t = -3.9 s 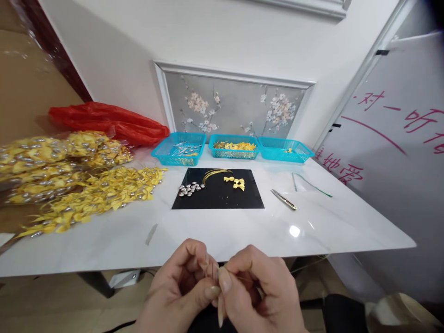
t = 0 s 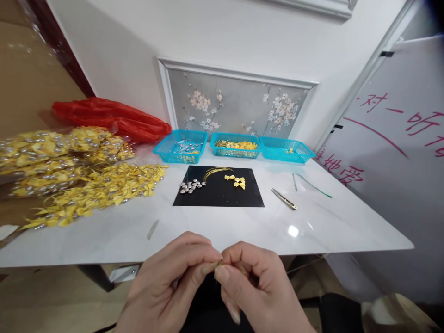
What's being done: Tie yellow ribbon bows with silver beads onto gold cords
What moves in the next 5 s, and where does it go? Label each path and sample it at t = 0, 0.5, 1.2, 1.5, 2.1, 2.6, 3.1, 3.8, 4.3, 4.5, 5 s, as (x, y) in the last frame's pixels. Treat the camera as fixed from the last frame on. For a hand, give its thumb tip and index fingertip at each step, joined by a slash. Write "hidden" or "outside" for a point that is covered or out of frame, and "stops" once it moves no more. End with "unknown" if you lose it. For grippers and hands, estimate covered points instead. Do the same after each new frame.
thin gold cord: (217, 264) (218, 262) (219, 261) (219, 260) (224, 259) (209, 256) (225, 237) (257, 223) (237, 269) (232, 266) (226, 268)
sewing needle: hidden hidden hidden hidden hidden (206, 263) hidden hidden hidden (342, 160) hidden
left hand: (206, 256)/(219, 268) (203, 259)/(217, 264) (201, 260)/(215, 264) (205, 256)/(223, 255) (202, 256)/(210, 236) (210, 236)/(205, 261) (216, 238)/(207, 257) unknown
right hand: (213, 263)/(218, 281) (218, 260)/(221, 279) (218, 257)/(222, 277) (219, 258)/(221, 278) (211, 260)/(218, 280) (222, 253)/(207, 255) (236, 218)/(232, 224) (295, 168)/(283, 171) (362, 137)/(357, 150) (378, 133)/(374, 148) (394, 142)/(407, 149)

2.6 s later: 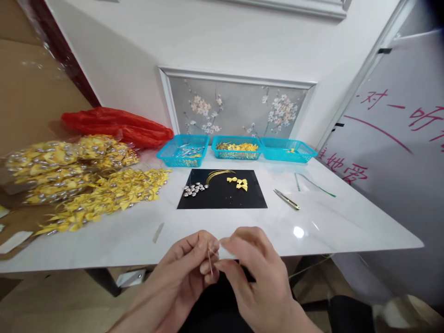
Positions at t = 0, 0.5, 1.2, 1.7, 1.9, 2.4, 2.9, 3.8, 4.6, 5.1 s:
thin gold cord: (214, 256) (229, 237) (259, 223) (241, 268) (236, 266) (230, 268) (239, 277) (229, 280) (233, 277) (226, 286)
sewing needle: (210, 263) hidden hidden hidden (342, 158) hidden hidden hidden hidden hidden
right hand: (226, 253)/(211, 255) (238, 218)/(235, 224) (295, 168)/(283, 172) (359, 135)/(356, 148) (375, 130)/(373, 146) (394, 139)/(406, 145) (287, 197)/(288, 200) (242, 274)/(240, 299) (240, 275)/(239, 297) (234, 287)/(232, 308)

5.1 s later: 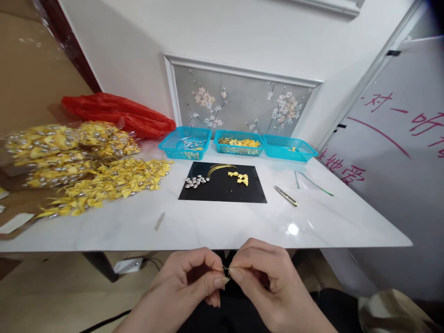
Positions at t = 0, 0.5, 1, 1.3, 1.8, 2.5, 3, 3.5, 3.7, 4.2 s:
thin gold cord: (227, 270) (225, 273) (218, 257) (232, 260) (232, 253) (231, 251) (226, 254) (227, 258) (229, 257) (231, 257)
sewing needle: hidden hidden (239, 253) hidden hidden hidden hidden (251, 239) hidden hidden
left hand: (227, 273)/(220, 288) (221, 264)/(208, 299) (192, 245)/(187, 257) (215, 257)/(216, 270) (227, 268)/(230, 285) (221, 258)/(218, 272) (219, 261)/(214, 274) (208, 253)/(189, 261) (208, 248)/(190, 254) (208, 263)/(193, 265)
right hand: (235, 270)/(232, 289) (234, 273)/(233, 293) (239, 262)/(241, 284) (251, 256)/(249, 276) (243, 241)/(240, 260) (248, 243)/(247, 263) (242, 246)/(237, 264) (250, 248)/(252, 269) (253, 250)/(253, 269) (272, 245)/(271, 260)

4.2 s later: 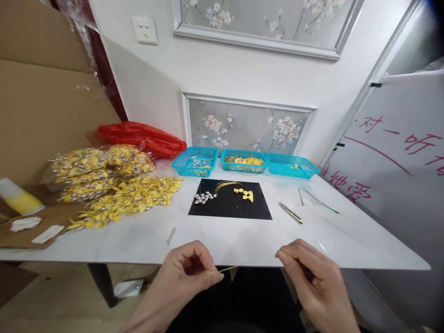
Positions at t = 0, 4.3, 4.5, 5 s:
yellow ribbon bow: (239, 191) (253, 198) (257, 227) (244, 242)
left hand: (223, 271)/(209, 272) (257, 192)/(254, 197) (266, 219)/(261, 225) (248, 233)/(245, 243)
right hand: (279, 256)/(279, 270) (318, 225)/(307, 230) (272, 229)/(268, 231) (256, 229)/(249, 246)

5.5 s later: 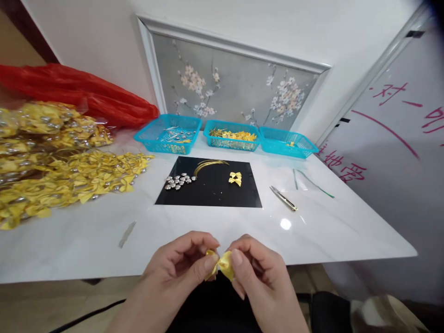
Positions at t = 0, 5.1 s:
yellow ribbon bow: (220, 265) (212, 228)
left hand: (218, 251)/(217, 250) (206, 254)/(225, 279)

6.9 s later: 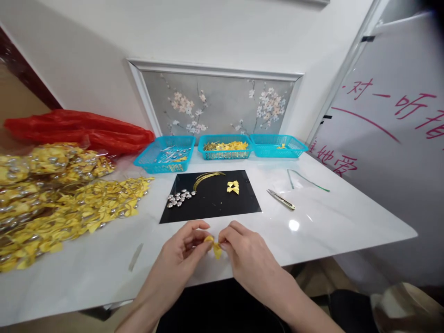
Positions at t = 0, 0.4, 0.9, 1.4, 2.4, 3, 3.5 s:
thin gold cord: (271, 295) (247, 297) (253, 297) hidden hidden hidden (234, 315)
yellow ribbon bow: (213, 245) (225, 256) (218, 255) (208, 248) (211, 255) (214, 265) (211, 277)
left hand: (210, 238)/(207, 229) (218, 254)/(217, 260) (213, 258)/(204, 248) (193, 266)/(202, 245) (205, 267)/(204, 255) (212, 266)/(206, 261) (216, 272)/(214, 270)
right hand: (228, 240)/(218, 248) (224, 253)/(227, 273) (238, 251)/(228, 256) (236, 257)/(221, 264) (234, 265)/(218, 278) (236, 268)/(220, 280) (231, 266)/(219, 280)

